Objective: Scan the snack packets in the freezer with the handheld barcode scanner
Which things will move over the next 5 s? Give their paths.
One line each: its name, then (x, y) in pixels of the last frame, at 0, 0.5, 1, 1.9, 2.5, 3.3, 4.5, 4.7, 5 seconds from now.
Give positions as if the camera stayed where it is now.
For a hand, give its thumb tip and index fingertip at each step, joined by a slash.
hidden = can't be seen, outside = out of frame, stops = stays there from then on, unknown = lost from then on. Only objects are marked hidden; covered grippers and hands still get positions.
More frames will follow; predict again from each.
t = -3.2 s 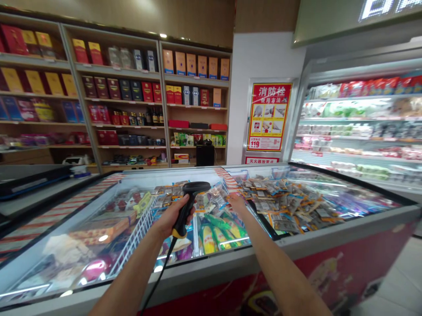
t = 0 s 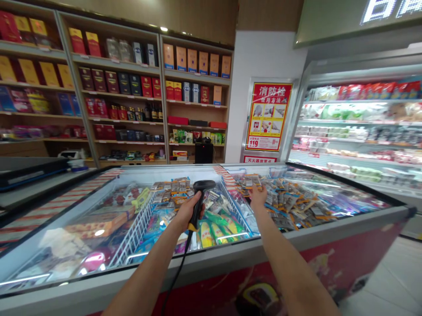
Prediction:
black and yellow barcode scanner: (198, 198) (173, 204) (165, 205) (187, 204) (176, 204) (163, 211) (174, 210) (180, 208) (185, 208)
clear snack packet with colored edge: hidden hidden (181, 205) (225, 189) hidden hidden hidden hidden hidden
clear snack packet with white label: hidden hidden hidden hidden hidden (196, 204) hidden hidden (218, 194)
left hand: (201, 192)/(202, 201) (174, 197)/(179, 206) (167, 199)/(172, 209) (189, 197)/(193, 207) (178, 197)/(182, 207) (166, 204)/(170, 212) (176, 201)/(180, 211) (182, 201)/(186, 210) (187, 201)/(191, 209)
right hand: (252, 185)/(258, 183) (208, 195)/(208, 199) (181, 206)/(180, 203) (234, 188)/(232, 189) (224, 188)/(224, 188) (195, 201)/(196, 195) unknown

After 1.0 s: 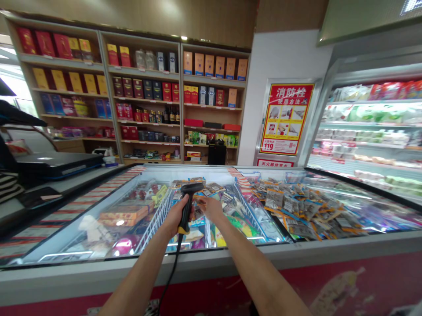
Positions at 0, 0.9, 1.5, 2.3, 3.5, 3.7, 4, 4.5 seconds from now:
black and yellow barcode scanner: (187, 201) (207, 202) (197, 201) (185, 207) (195, 206) (200, 205) (205, 205) (206, 204)
clear snack packet with colored edge: (198, 203) (241, 191) hidden hidden hidden hidden hidden hidden
clear snack packet with white label: hidden hidden hidden (212, 203) hidden hidden (234, 195) (239, 197)
left hand: (189, 196)/(193, 205) (209, 196)/(212, 205) (199, 194)/(202, 204) (188, 200)/(191, 208) (196, 198)/(200, 208) (202, 198)/(206, 207) (207, 199)/(210, 207) (208, 197)/(214, 206)
right hand: (199, 204)/(198, 201) (251, 191)/(248, 191) (240, 189)/(241, 189) (212, 200)/(213, 195) unknown

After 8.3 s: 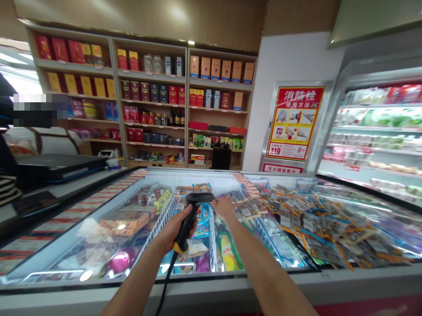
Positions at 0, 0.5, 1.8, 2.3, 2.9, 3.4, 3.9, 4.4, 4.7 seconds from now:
black and yellow barcode scanner: (191, 215) (196, 216) (190, 215) (179, 216) (186, 216) (198, 221) (187, 214) (172, 218) (169, 221)
clear snack packet with blue edge: hidden (231, 200) (258, 203) hidden hidden hidden hidden hidden hidden
clear snack packet with orange edge: hidden hidden hidden (204, 204) (220, 207) (232, 203) (239, 198) hidden hidden
left hand: (192, 205)/(197, 218) (198, 206)/(201, 219) (193, 205)/(196, 217) (181, 206)/(184, 218) (189, 207)/(194, 218) (200, 211)/(202, 224) (189, 205)/(193, 217) (174, 210)/(178, 223) (171, 211)/(177, 222)
right hand: (213, 201)/(221, 201) (236, 203)/(238, 197) (251, 205)/(252, 200) (213, 208)/(205, 201) (222, 211)/(223, 204) (236, 206)/(235, 200) (245, 202)/(244, 195) (206, 206)/(209, 201) (196, 218)/(200, 210)

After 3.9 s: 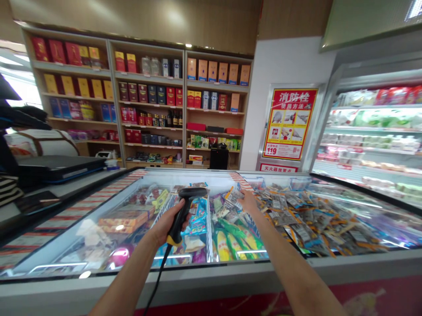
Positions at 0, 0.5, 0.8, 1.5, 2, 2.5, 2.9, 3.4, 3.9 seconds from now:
black and yellow barcode scanner: (183, 209) (170, 213) (167, 215) (190, 215) (179, 213) (162, 215) (162, 217) (186, 216) (192, 218)
clear snack packet with orange edge: hidden (187, 210) (188, 210) (228, 200) (238, 200) hidden hidden hidden hidden
clear snack packet with blue edge: hidden hidden hidden hidden hidden hidden (195, 205) (224, 200) (230, 201)
left hand: (186, 201)/(190, 212) (171, 206)/(175, 217) (169, 206)/(174, 216) (195, 207)/(197, 218) (180, 205)/(183, 216) (164, 206)/(169, 216) (164, 208)/(170, 217) (189, 208)/(191, 220) (195, 208)/(196, 221)
right hand: (239, 199)/(239, 193) (203, 203)/(206, 199) (193, 215)/(197, 207) (229, 204)/(230, 198) (242, 200)/(244, 194) (201, 200)/(206, 201) (198, 203)/(198, 201) (230, 198)/(229, 197) (237, 198)/(235, 195)

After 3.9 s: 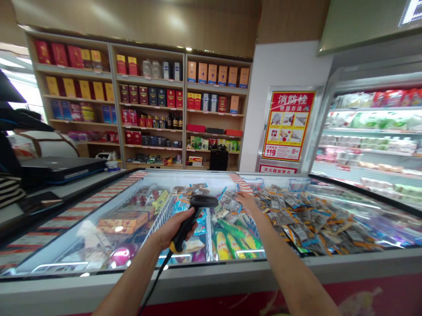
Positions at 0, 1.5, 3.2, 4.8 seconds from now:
black and yellow barcode scanner: (192, 217) (169, 215) (177, 210) (190, 218)
left hand: (195, 208)/(196, 220) (171, 207)/(175, 215) (179, 202)/(182, 212) (195, 209)/(194, 220)
right hand: (236, 198)/(234, 195) (204, 203)/(203, 204) unknown

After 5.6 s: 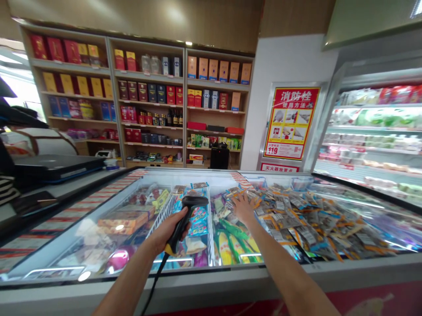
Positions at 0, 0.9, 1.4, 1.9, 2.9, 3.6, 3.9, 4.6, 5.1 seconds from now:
black and yellow barcode scanner: (185, 218) (171, 212) (181, 218) (193, 219) (155, 218) (164, 220) (180, 218) (163, 220) (167, 224)
clear snack packet with blue edge: (200, 185) (201, 185) (216, 203) hidden hidden hidden hidden hidden hidden
clear snack packet with orange edge: hidden hidden hidden hidden hidden (207, 197) (216, 199) hidden hidden
clear snack packet with orange edge: hidden hidden hidden hidden hidden hidden hidden (197, 216) (213, 200)
left hand: (189, 208)/(190, 219) (172, 202)/(178, 210) (185, 206)/(189, 217) (195, 207)/(197, 221) (158, 208)/(162, 221) (167, 210)/(169, 225) (184, 207)/(184, 222) (168, 210)/(171, 221) (172, 214)/(172, 227)
right hand: (234, 206)/(232, 199) (210, 197)/(206, 196) (216, 206)/(221, 201) unknown

